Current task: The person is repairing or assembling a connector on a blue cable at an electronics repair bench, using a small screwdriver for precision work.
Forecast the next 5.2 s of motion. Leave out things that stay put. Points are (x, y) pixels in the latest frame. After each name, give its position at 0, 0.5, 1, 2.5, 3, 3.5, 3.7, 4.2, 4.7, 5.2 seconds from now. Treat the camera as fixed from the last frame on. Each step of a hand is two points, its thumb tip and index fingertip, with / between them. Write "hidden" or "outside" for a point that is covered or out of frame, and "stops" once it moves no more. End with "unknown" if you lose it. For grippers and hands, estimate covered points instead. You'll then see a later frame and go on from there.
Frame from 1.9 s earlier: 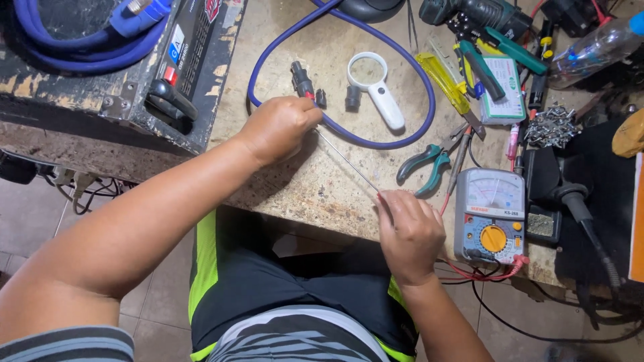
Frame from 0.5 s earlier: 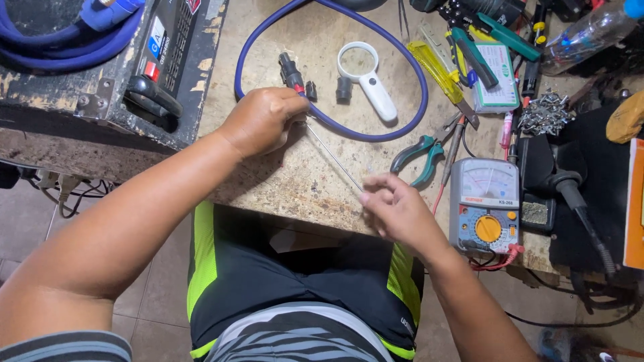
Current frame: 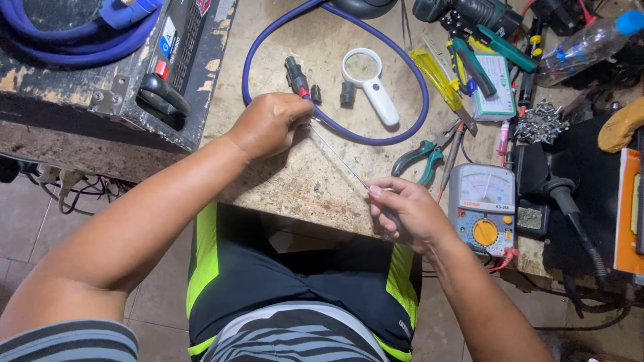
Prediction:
screwdriver with red and black handle: (364, 185) (361, 189) (355, 184) (356, 176) (348, 177) (354, 182) (354, 185) (375, 154) (364, 199) (359, 201)
thin blue cable with red and green connector boots: (250, 58) (247, 63) (245, 60) (241, 61) (238, 67) (240, 66) (241, 65) (242, 60) (242, 69) (244, 73)
left hand: (306, 120)/(312, 117) (308, 121)/(309, 120) (306, 118)/(309, 118) (305, 118)/(308, 118) (304, 117)/(308, 117) (307, 119)/(309, 118) (303, 120)/(310, 116) (302, 150)/(301, 129) (302, 147)/(304, 126) (308, 151)/(307, 135)
right hand: (371, 190)/(364, 187) (369, 197)/(360, 188) (360, 203)/(358, 189) (366, 196)/(362, 184) (359, 199)/(350, 182) (362, 189)/(355, 177) (361, 193)/(354, 179) (377, 172)/(376, 153) (366, 215)/(371, 198) (363, 216)/(364, 203)

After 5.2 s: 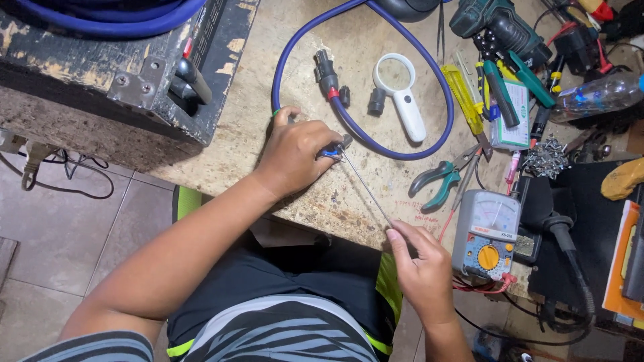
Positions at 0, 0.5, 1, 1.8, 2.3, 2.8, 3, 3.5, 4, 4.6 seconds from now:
screwdriver with red and black handle: (386, 219) (393, 209) (386, 200) (380, 197) (379, 195) (392, 190) (386, 185) hidden hidden (422, 219)
thin blue cable with red and green connector boots: (281, 62) (280, 62) (280, 62) (282, 59) (283, 57) (282, 57) (284, 55) (283, 52) (287, 49) (293, 28)
left hand: (336, 158)/(340, 141) (339, 163)/(337, 145) (335, 158)/(337, 146) (334, 159)/(336, 145) (335, 160)/(337, 146) (334, 159)/(340, 144) (335, 158)/(340, 140) (335, 161)/(332, 149) (332, 165)/(334, 155) (354, 70)/(354, 61)
right hand: (391, 235)/(391, 222) (394, 226)/(399, 211) (388, 207)/(388, 205) (380, 202)/(380, 197) (383, 199)/(381, 195) (392, 198)/(395, 191) (386, 187)/(395, 180) (345, 162)/(344, 139) (348, 159)/(346, 144) (370, 95)/(373, 91)

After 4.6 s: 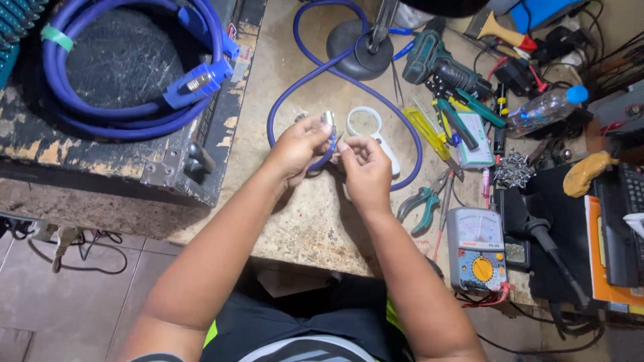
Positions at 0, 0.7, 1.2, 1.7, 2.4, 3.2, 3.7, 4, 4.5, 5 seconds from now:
thin blue cable with red and green connector boots: (276, 105) (273, 89) (276, 87) (277, 85) (276, 85) (276, 83) (276, 86) (279, 86) stops
left hand: (329, 128)/(329, 119) (320, 89)/(324, 89) (321, 93)/(325, 96) (319, 97)/(323, 100) (321, 100)/(324, 101) (323, 103)/(321, 89) (329, 115)/(323, 90) (337, 129)/(327, 94) (346, 133)/(342, 98) (348, 140)/(350, 98)
right hand: (345, 145)/(347, 141) (338, 102)/(329, 105) (330, 111)/(326, 117) (333, 115)/(330, 117) (333, 116)/(329, 119) (333, 116)/(331, 119) (340, 116)/(338, 118) (340, 121)/(336, 122) (344, 150)/(350, 142) (345, 144)/(348, 139)

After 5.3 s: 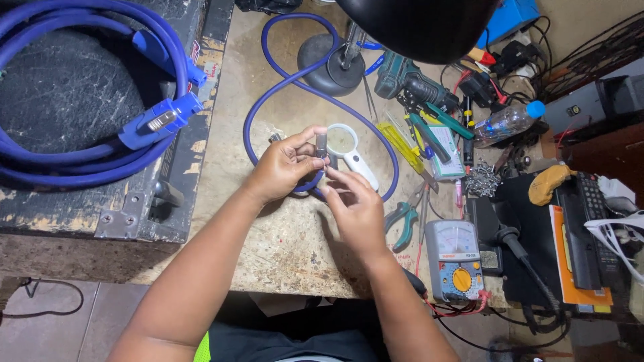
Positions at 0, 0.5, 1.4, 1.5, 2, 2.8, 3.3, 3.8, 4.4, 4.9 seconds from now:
screwdriver with red and black handle: (406, 275) (406, 275) (406, 275) (406, 275) (387, 259) (362, 298) (364, 296) (359, 296) (343, 298) (339, 296)
thin blue cable with red and green connector boots: (254, 110) (258, 127) (250, 115) (254, 120) (265, 118) (273, 133) (279, 136) (275, 138) (261, 131) (255, 124)
left hand: (321, 163)/(323, 125) (320, 201)/(329, 165) (306, 207)/(298, 201) (310, 211)/(302, 202) (311, 215)/(296, 208) (316, 210)/(299, 209) (319, 210)/(300, 211) (318, 211)/(301, 205) (315, 211)/(297, 210) (314, 213)/(297, 211)
right hand: (324, 187)/(328, 169) (330, 203)/(327, 195) (303, 218)/(303, 208) (306, 222)/(306, 212) (384, 275)/(390, 257) (358, 315)/(362, 295) (358, 313)/(362, 292) (351, 317)/(360, 304) (356, 303)/(334, 307) (340, 309)/(339, 310)

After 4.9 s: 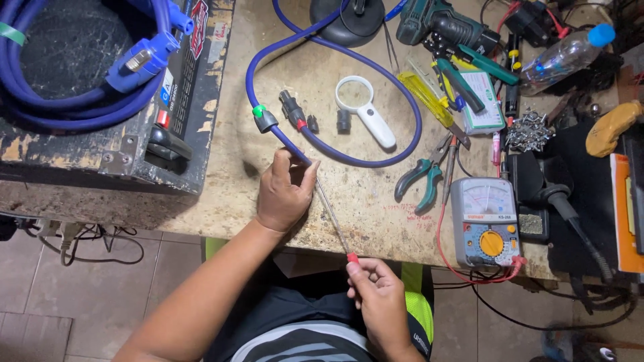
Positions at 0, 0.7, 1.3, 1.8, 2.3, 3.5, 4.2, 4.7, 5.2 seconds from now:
screwdriver with red and black handle: (348, 252) (351, 252) (346, 253) (344, 249) (347, 246) (342, 246) (341, 242) (345, 244) (389, 231)
thin blue cable with red and green connector boots: (251, 72) (249, 70) (252, 66) (249, 68) (249, 77) (249, 72) (252, 72) (252, 73) (235, 95)
left hand: (318, 165)/(299, 162) (317, 164)/(297, 163) (315, 164)/(299, 166) (314, 165)/(299, 165) (315, 165)/(303, 172) (316, 168)/(301, 176) (316, 167)/(304, 173) (315, 167)/(303, 174) (302, 169)/(304, 161)
right hand: (350, 265)/(350, 267) (351, 264)/(351, 258) (349, 264)/(342, 260) (348, 261)/(348, 250) (346, 264)/(347, 246) (346, 261)/(347, 247) (345, 258)/(345, 242) (351, 255)/(346, 240) (388, 252)/(391, 229)

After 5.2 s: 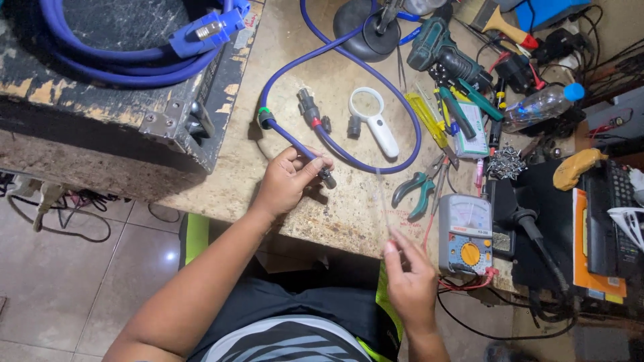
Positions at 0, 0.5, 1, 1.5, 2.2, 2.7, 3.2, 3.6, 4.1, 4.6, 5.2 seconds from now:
screwdriver with red and black handle: (389, 231) (380, 193) stops
thin blue cable with red and green connector boots: (270, 83) (278, 95) (281, 94) (282, 95) (294, 94) (298, 69) (302, 62) (301, 61) (308, 64) stops
small black plastic strain-relief insert: (326, 124) (326, 124) (326, 124) (326, 124) (326, 124) (353, 117) (381, 111) (405, 105) (390, 100) stops
left hand: (321, 163)/(322, 156) (316, 170)/(314, 162) (321, 177)/(315, 164) (323, 186)/(316, 165) (303, 199)/(319, 184) (339, 79)/(356, 73) (356, 64)/(369, 57) (370, 87)/(371, 76) (377, 108)/(384, 89) (385, 110)/(388, 89) (384, 101)/(387, 89)
right hand: (388, 249)/(390, 230) (331, 207)/(337, 189) (331, 200)/(337, 187) (335, 206)/(341, 194) (334, 209)/(336, 196) (336, 132)/(335, 124) (331, 137)/(328, 130) (387, 106)/(395, 87) (380, 106)/(397, 91) (389, 100)/(398, 87) (396, 101)/(399, 86)

